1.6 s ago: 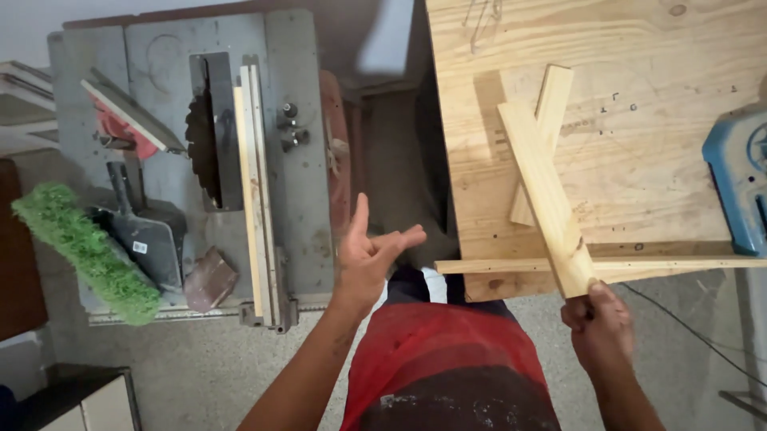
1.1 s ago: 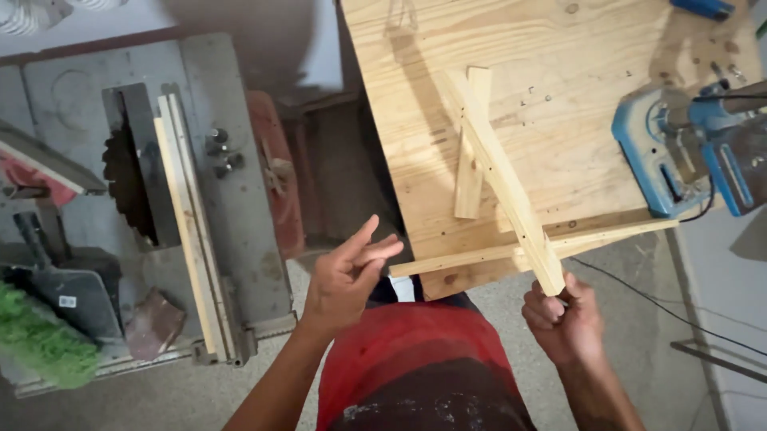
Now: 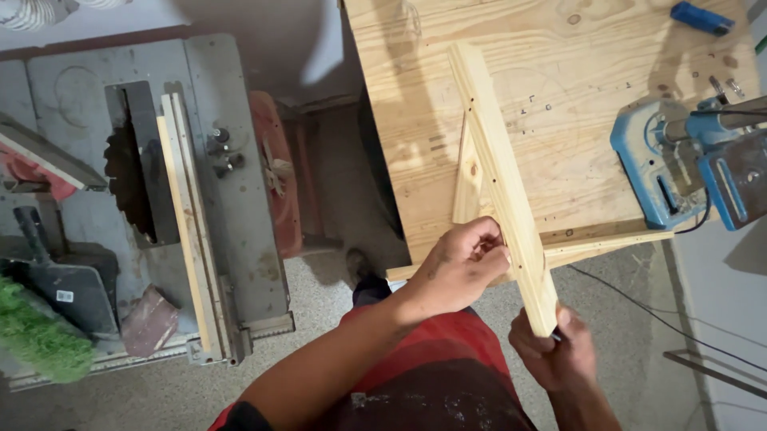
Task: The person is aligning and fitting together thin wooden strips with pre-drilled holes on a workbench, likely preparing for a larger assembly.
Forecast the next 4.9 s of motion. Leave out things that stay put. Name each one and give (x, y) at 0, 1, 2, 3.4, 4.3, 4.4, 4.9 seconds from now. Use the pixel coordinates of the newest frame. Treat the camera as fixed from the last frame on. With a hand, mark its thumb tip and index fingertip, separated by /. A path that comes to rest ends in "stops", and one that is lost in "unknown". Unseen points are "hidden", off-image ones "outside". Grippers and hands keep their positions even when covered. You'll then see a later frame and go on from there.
short wooden strip with drilled holes: (505, 189) (513, 275) (539, 251) (433, 228) (414, 237) (410, 234) (407, 234)
left hand: (508, 253)/(503, 262) (482, 319)/(466, 320) (307, 340)/(314, 344) (428, 283)/(429, 254) (424, 287)/(422, 256) (420, 281)/(419, 256) (393, 252)/(395, 261)
right hand: (558, 311)/(544, 335) (547, 314)/(527, 347) (560, 310)/(536, 312) (432, 290)/(447, 291) (411, 328)/(428, 291) (415, 316)/(425, 288) (435, 296)/(430, 294)

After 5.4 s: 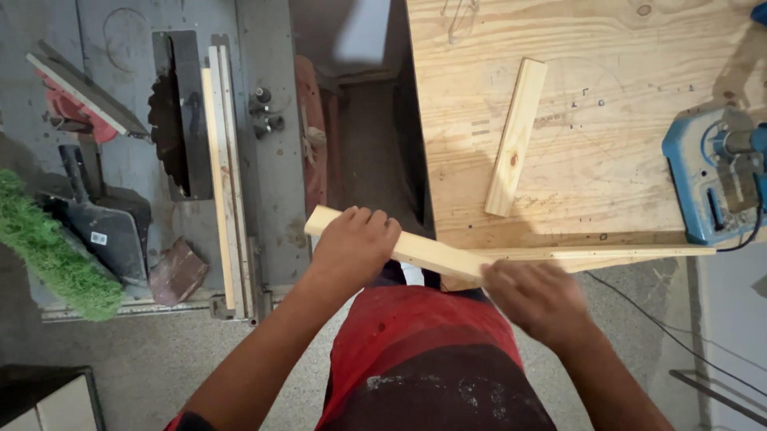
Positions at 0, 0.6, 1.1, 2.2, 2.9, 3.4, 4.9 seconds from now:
short wooden strip with drilled holes: (405, 248) (467, 236) (489, 234) (450, 197) (424, 164) (440, 161) (463, 153)
small dark metal bracket: hidden (518, 280) (520, 267) hidden hidden hidden (476, 218)
left hand: (389, 240)/(389, 225) (424, 268)/(418, 228) (447, 298)/(434, 248) (451, 230)/(421, 196) (431, 225)/(414, 178) (455, 218)/(438, 179) (468, 210)/(458, 196)
right hand: (490, 288)/(488, 269) (527, 244)/(507, 247) (528, 235)/(514, 246) (483, 265)/(487, 252) (471, 286)/(470, 283) (489, 285)/(478, 282) (483, 222)/(480, 208)

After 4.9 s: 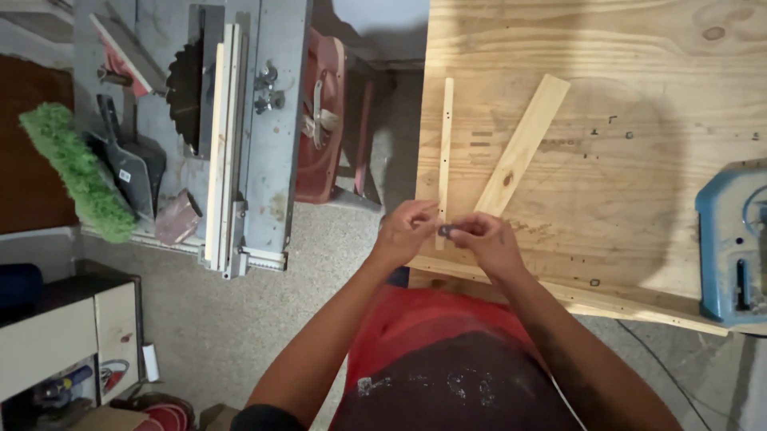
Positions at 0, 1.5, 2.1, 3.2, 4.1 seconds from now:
short wooden strip with drilled holes: (445, 162) (448, 163) (454, 160) (466, 158) (453, 163)
small dark metal bracket: (445, 230) (443, 204) (445, 198) (463, 198) (446, 198)
left hand: (435, 219)/(433, 203) (450, 215)/(440, 195) (450, 215)/(442, 188) (469, 224)/(455, 194) (440, 199)/(443, 202)
right hand: (449, 235)/(454, 220) (448, 202)/(449, 196) (452, 197)/(454, 192) (472, 200)/(473, 192) (449, 197)/(453, 189)

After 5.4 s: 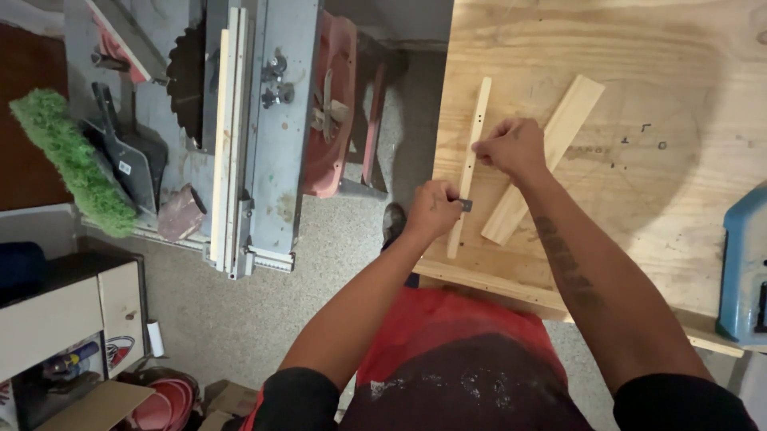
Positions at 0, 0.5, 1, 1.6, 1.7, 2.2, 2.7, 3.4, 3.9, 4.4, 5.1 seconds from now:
left hand: (455, 204)/(458, 199) (455, 204)/(459, 199) (455, 203)/(453, 210) (452, 202)/(446, 206) (455, 202)/(449, 209) (457, 202)/(451, 208) (454, 202)/(450, 208) (452, 203)/(445, 207) (449, 206)/(445, 208) (457, 203)/(460, 197) (456, 202)/(449, 189)
right hand: (482, 151)/(485, 150) (481, 148)/(485, 145) (485, 109)/(495, 112) (498, 111)/(507, 100) (496, 109)/(500, 111) (487, 109)/(498, 108) (481, 105)/(493, 109) (492, 111)/(509, 123) (487, 109)/(498, 115) (508, 152)/(521, 147) (494, 213)/(536, 193)

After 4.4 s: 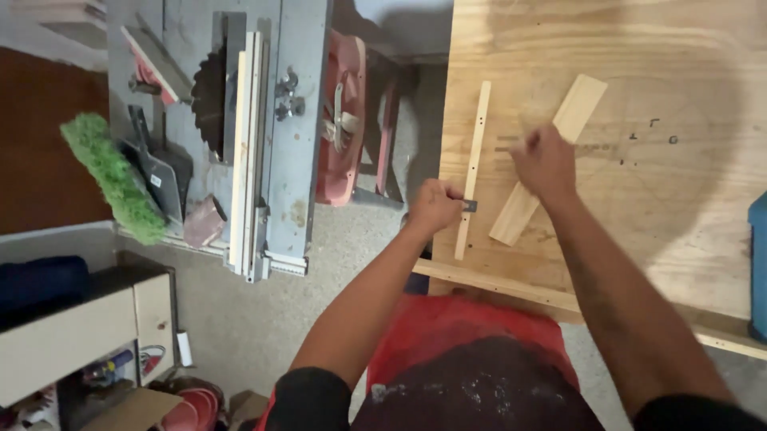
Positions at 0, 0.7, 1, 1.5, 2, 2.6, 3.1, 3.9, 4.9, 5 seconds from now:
wooden slat with a dark knot: (550, 159) (551, 157) (593, 207) (551, 237) (540, 242) (551, 240) (551, 240) (549, 242) (541, 253) (540, 254)
small dark metal bracket: (469, 206) (469, 206) (460, 206) (446, 217) (445, 220) (448, 210) (449, 210) (458, 197) (474, 158) (474, 160)
left hand: (461, 205)/(465, 199) (461, 205)/(455, 193) (452, 205)/(446, 193) (436, 217)/(435, 204) (437, 221)/(436, 210) (439, 214)/(435, 209) (441, 216)/(435, 208) (447, 198)/(434, 185) (461, 159)/(445, 138) (461, 161)/(447, 139)
right hand: (510, 153)/(523, 148) (499, 214)/(541, 193) (492, 252)/(514, 221) (461, 238)/(478, 205) (458, 240)/(471, 207) (458, 240)/(474, 208) (467, 236)/(480, 204) (465, 234)/(477, 205) (460, 239)/(472, 211) (459, 238)/(472, 210)

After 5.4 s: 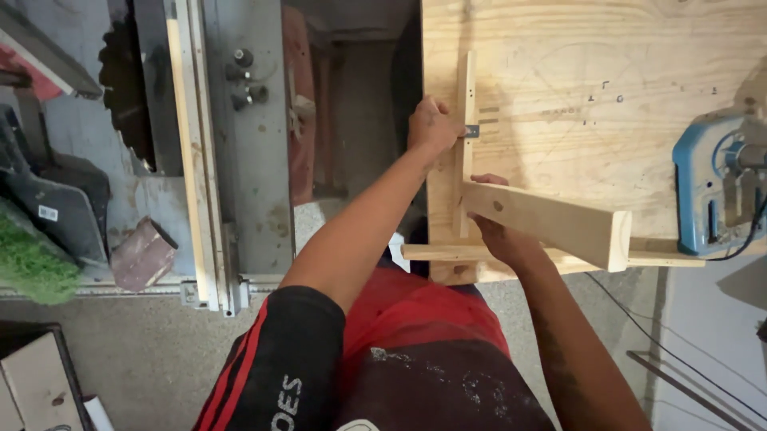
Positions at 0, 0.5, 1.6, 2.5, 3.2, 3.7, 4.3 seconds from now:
wooden slat with a dark knot: (539, 218) (535, 222) (541, 218) (545, 214) (545, 215) (556, 206) (561, 170)
right hand: (469, 211)/(480, 179) (465, 211)/(479, 180) (464, 208)/(478, 176) (463, 207)/(478, 175) (463, 209)/(477, 177) (469, 203)/(486, 169) (464, 153)/(485, 122)

